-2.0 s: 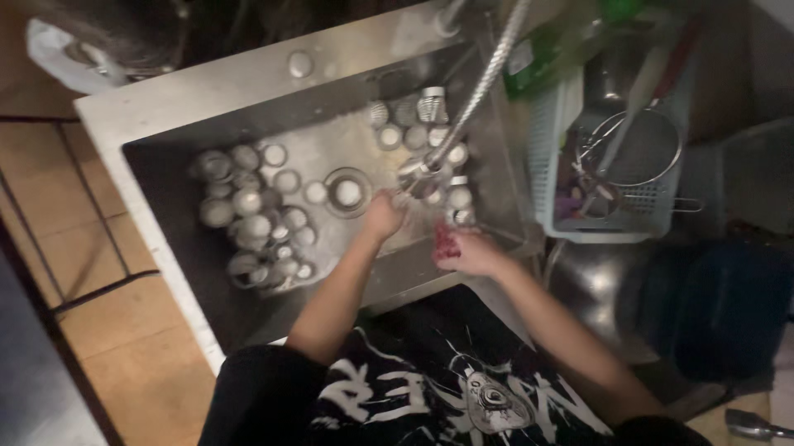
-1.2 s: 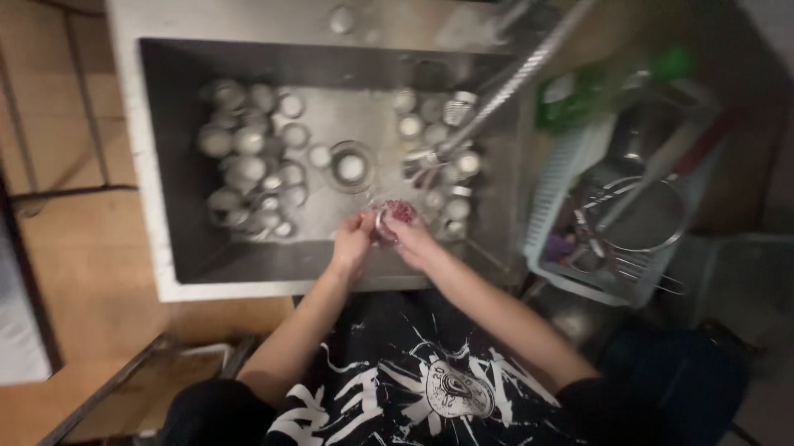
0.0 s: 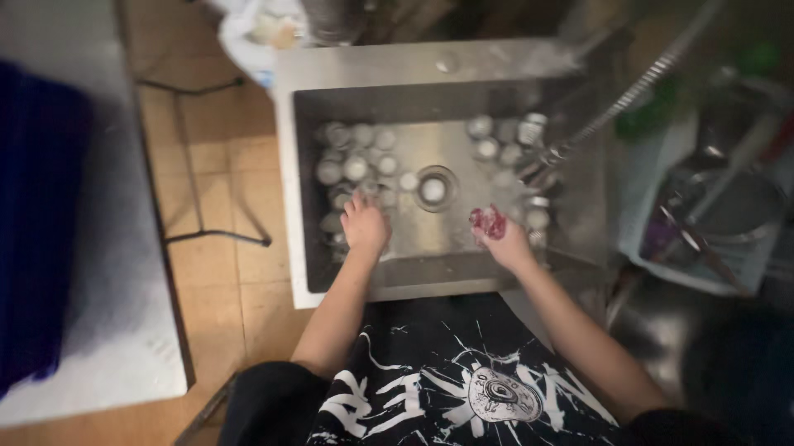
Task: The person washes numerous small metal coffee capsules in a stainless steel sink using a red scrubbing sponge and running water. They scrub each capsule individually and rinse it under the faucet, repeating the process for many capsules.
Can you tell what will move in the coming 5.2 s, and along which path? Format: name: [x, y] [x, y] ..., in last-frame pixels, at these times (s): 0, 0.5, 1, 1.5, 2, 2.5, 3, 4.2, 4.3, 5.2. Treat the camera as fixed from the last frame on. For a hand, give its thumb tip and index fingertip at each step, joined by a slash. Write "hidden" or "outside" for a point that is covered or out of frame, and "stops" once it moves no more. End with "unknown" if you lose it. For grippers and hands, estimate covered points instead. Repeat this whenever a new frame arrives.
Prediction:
red mesh scrubber: [488, 223] [602, 258] [561, 244] [543, 237] [496, 229] [451, 211] [465, 223] [511, 228] [542, 230] [586, 246]
small fluted metal cup: [488, 149] [487, 165] [478, 207] [510, 208] [484, 217] [440, 198] [465, 209] hidden hidden hidden
small fluted metal cup: hidden hidden hidden [515, 174] [515, 174] [515, 174] [515, 174] [515, 174] [515, 174] [519, 192]
left hand: [388, 218]/[373, 195] [496, 175]/[504, 160] [494, 193]/[489, 188] [521, 187]/[527, 192] [485, 205]/[491, 207] [430, 190]/[447, 192] [467, 196]/[473, 197] [407, 174]/[418, 177] [455, 173]/[457, 176] [508, 195]/[506, 184]
right hand: [477, 232]/[485, 221] [587, 254]/[586, 249] [552, 245]/[549, 240] [530, 238]/[526, 233] [496, 216]/[490, 219] [452, 209]/[449, 197] [461, 210]/[465, 225] [505, 223]/[504, 218] [544, 208]/[534, 211] [585, 233]/[574, 234]

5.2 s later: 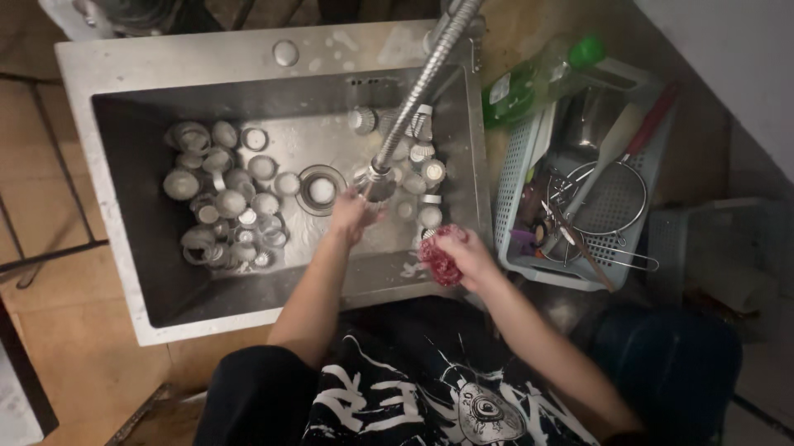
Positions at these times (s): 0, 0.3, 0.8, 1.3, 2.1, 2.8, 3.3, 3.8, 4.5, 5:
red mesh scrubber: [442, 255] [416, 253] [326, 250] [337, 235] [434, 246] [458, 260] [338, 240] [341, 236] [361, 245] [303, 276]
small fluted metal cup: [368, 206] [336, 216] [298, 255] [290, 262] hidden hidden hidden hidden hidden hidden
small fluted metal cup: hidden hidden [394, 190] [394, 190] [394, 190] [387, 224] [328, 235] [314, 231] [341, 239] [251, 222]
left hand: [374, 200]/[373, 188] [351, 215]/[358, 207] [306, 224]/[319, 216] [289, 223]/[314, 215] [376, 201]/[368, 193] [387, 222]/[380, 205] [307, 219]/[336, 215] [306, 218]/[312, 213] [333, 242]/[334, 250] [244, 214]/[266, 223]
right hand: [438, 242]/[431, 243] [416, 225]/[408, 234] [321, 251]/[314, 242] [321, 221]/[323, 216] [419, 248]/[420, 235] [452, 247]/[447, 243] [332, 236]/[334, 231] [327, 212]/[320, 217] [353, 224]/[349, 217] [303, 267]/[294, 260]

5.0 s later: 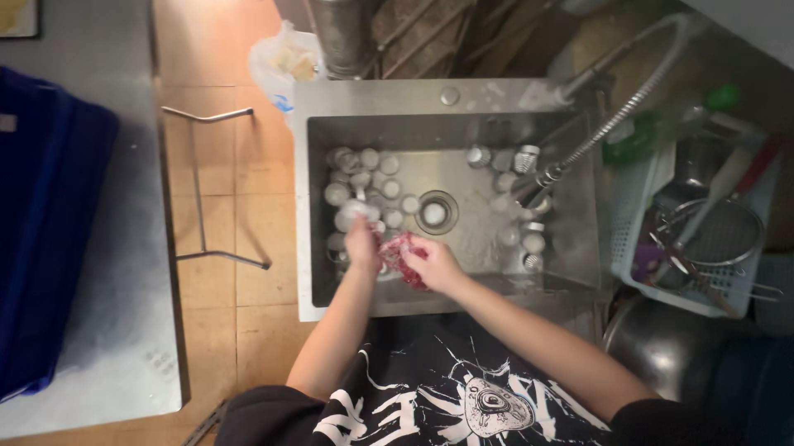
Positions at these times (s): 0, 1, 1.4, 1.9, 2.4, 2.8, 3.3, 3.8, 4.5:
red mesh scrubber: [403, 259] [574, 255] [570, 261] [468, 222] [423, 229] [423, 228] [437, 226] [453, 236] [538, 273]
small fluted metal cup: hidden hidden [493, 226] [450, 217] [415, 224] [415, 222] [420, 234] hidden hidden
left hand: [357, 209]/[371, 220] [479, 178]/[471, 158] [496, 224]/[500, 216] [447, 197]/[451, 202] [399, 195]/[417, 205] [404, 198]/[428, 205] [413, 226]/[404, 236] [375, 208]/[385, 208] [471, 231]/[466, 229]
right hand: [406, 251]/[398, 244] [578, 253]/[571, 243] [574, 253]/[565, 241] [466, 216]/[465, 210] [423, 219]/[421, 225] [420, 238]/[420, 233] [419, 216]/[424, 215] [446, 228]/[442, 224] [531, 264]/[525, 256]

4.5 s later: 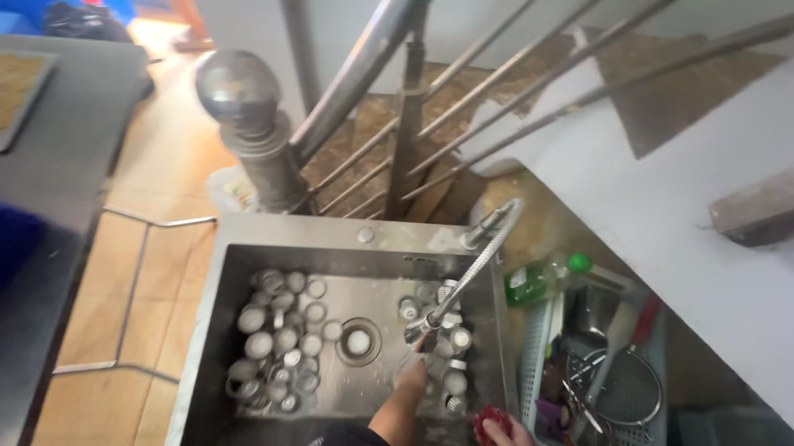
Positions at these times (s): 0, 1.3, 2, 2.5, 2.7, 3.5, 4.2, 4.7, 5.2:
red mesh scrubber: [491, 425] [377, 361] [356, 359] [371, 350] [369, 354] [357, 318] [315, 299] [332, 300] [347, 301]
small fluted metal cup: [416, 365] [365, 348] [341, 348] [345, 346] [355, 360] [351, 311] [322, 296] [299, 284] [319, 294]
left hand: [428, 368]/[425, 365] [353, 323]/[378, 331] [334, 328]/[346, 335] [342, 356]/[339, 362] [362, 361]/[359, 374] [355, 319]/[355, 328] [304, 312]/[312, 328] [291, 285]/[300, 298] [247, 289]/[254, 302]
right hand: [483, 413]/[479, 403] [376, 341]/[380, 337] [347, 359]/[353, 373] [354, 344]/[359, 341] [365, 333]/[363, 333] [362, 304]/[359, 300] [291, 277]/[293, 284] [295, 254]/[297, 261] [301, 270]/[301, 275]

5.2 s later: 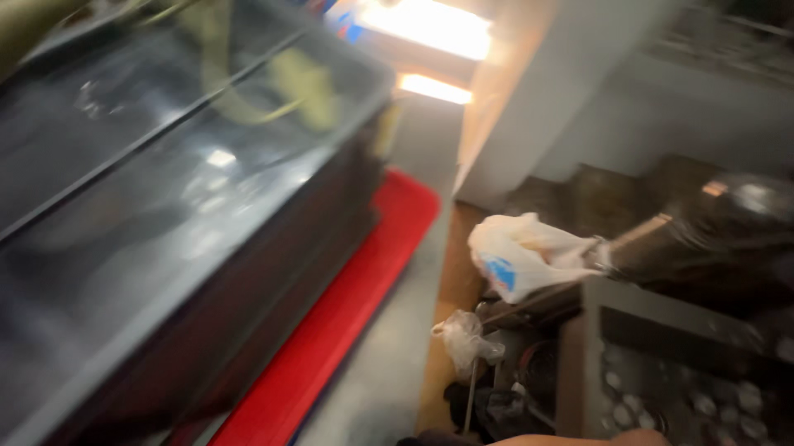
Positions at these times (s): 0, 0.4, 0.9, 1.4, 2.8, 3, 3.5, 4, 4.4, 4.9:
red mesh scrubber: [690, 441] [682, 438] outside outside outside [684, 422] [649, 405] [661, 398] [614, 414] outside
small fluted metal cup: [637, 411] [610, 405] hidden hidden hidden hidden hidden hidden hidden hidden
small fluted metal cup: outside outside outside [747, 374] [776, 422] outside [767, 414] [751, 407] [661, 387] hidden
left hand: [612, 398]/[606, 411] [603, 405]/[604, 416] [643, 415]/[632, 411] [649, 392]/[667, 379] [660, 400]/[659, 394] [646, 396]/[646, 393] [621, 383]/[628, 377] [625, 385]/[628, 384] [546, 358]/[554, 359] [634, 406]/[633, 372]
right hand: [702, 411]/[692, 414] [675, 423]/[669, 428] outside outside outside/[728, 444] [685, 419]/[684, 416] [641, 404]/[643, 402] [660, 394]/[656, 381] [613, 410]/[603, 406] outside

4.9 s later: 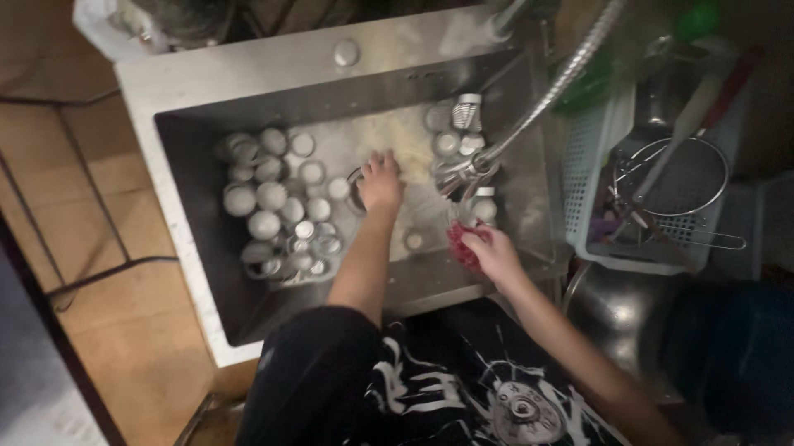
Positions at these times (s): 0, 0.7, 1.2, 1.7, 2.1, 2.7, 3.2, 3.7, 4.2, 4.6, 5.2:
red mesh scrubber: [466, 244] [378, 227] [312, 219] [320, 218] [403, 232] [495, 244] [411, 225] [348, 235] [349, 214] [357, 235] [463, 213]
small fluted metal cup: [386, 161] [349, 215] [295, 212] [321, 217] hidden hidden hidden hidden hidden hidden hidden
small fluted metal cup: hidden hidden hidden hidden hidden [407, 210] [355, 194] [340, 214] [332, 208] hidden hidden
left hand: [402, 186]/[391, 151] [337, 195]/[350, 196] [274, 196]/[299, 200] [312, 216]/[323, 238] [316, 204]/[330, 207] [415, 201]/[416, 196] [354, 199]/[344, 176] [328, 199]/[342, 195] [318, 208]/[319, 190] [262, 210]/[285, 199] [461, 203]/[468, 202]
right hand: [467, 234]/[462, 236] [394, 202]/[382, 202] [310, 210]/[312, 217] [314, 208]/[308, 204] [396, 223]/[391, 217] [492, 227]/[483, 224] [410, 217]/[402, 208] [335, 227]/[340, 227] [329, 202]/[328, 198] [345, 225]/[344, 222] [475, 215]/[477, 208]

